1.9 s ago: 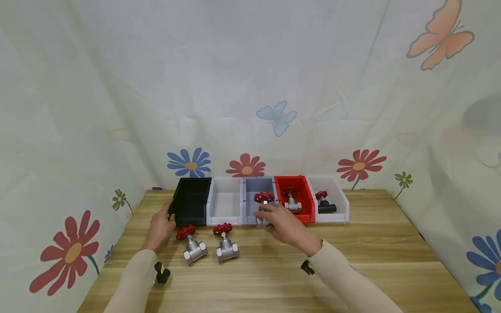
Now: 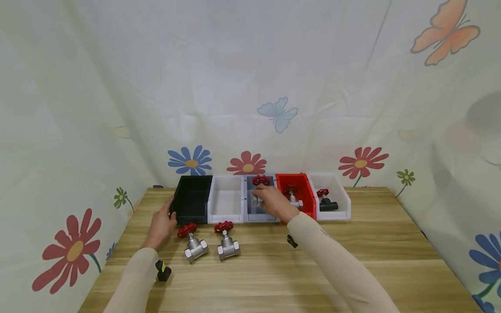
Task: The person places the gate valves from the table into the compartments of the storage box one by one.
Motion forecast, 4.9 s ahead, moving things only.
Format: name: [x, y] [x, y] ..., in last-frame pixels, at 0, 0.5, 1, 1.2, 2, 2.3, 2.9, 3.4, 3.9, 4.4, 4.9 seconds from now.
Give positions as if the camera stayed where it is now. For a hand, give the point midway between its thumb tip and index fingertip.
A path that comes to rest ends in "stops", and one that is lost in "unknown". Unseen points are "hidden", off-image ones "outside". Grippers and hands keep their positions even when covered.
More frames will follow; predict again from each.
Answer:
right hand: [251, 197] [250, 198] [249, 200] [249, 201] [249, 203] [249, 202] [249, 199] [248, 199] [245, 203] [240, 211] [247, 211]

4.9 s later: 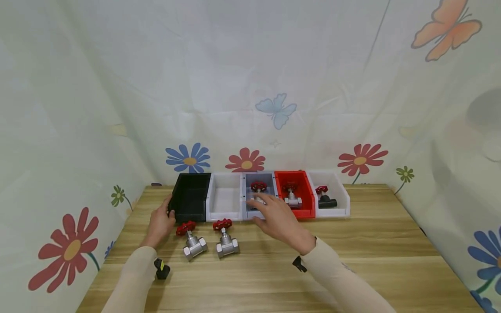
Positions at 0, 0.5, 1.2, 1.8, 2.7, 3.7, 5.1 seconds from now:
right hand: [246, 210] [266, 204] [295, 200] [321, 193] [337, 191] stops

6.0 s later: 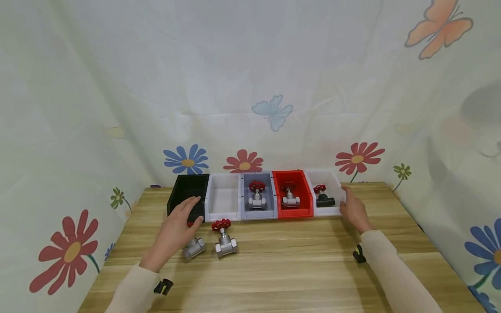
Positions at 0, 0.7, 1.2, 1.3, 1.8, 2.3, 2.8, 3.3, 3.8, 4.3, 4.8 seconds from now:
silver gate valve with red handwheel: [224, 239] [224, 239] [224, 239] [224, 239] [224, 239] [224, 238] [224, 239] [224, 238] [226, 238] [224, 230] [221, 218]
left hand: [198, 207] [217, 228] [224, 236] [225, 236] [226, 237] [228, 243] [229, 244] [228, 245] [228, 246] [226, 238] [223, 228]

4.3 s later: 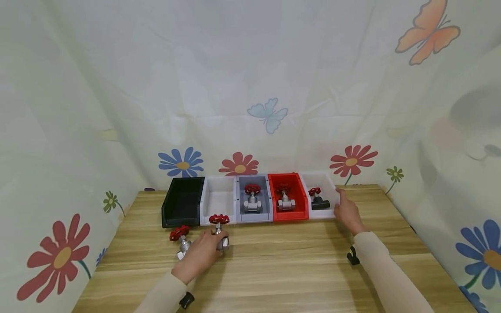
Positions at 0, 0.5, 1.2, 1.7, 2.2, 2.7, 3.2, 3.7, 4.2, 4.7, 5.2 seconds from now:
silver gate valve with red handwheel: [219, 233] [216, 221] [217, 207] [216, 202] [217, 198] [220, 195] [221, 195] [222, 195] stops
left hand: [221, 241] [218, 231] [218, 218] [218, 213] [219, 207] [221, 203] stops

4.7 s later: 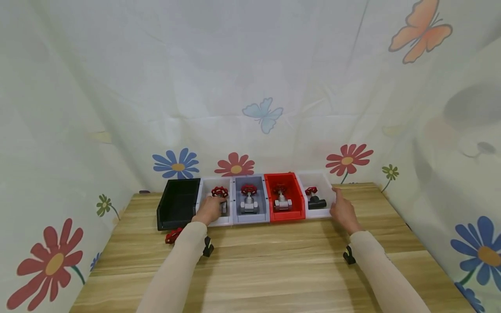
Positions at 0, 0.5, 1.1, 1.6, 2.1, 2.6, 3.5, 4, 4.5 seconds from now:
left hand: [218, 203] [219, 204] [220, 202] [225, 197] [229, 194] [227, 201] [209, 219] [202, 227] [198, 233]

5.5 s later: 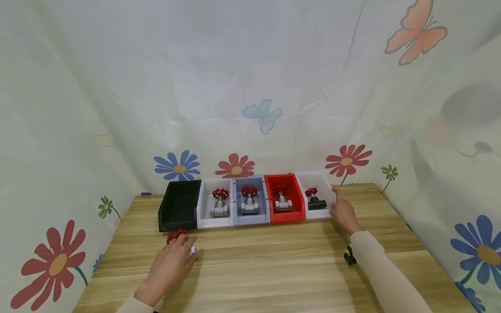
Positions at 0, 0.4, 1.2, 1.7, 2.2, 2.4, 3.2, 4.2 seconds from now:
left hand: [194, 243] [192, 245] [189, 246] [188, 246] [190, 251] stops

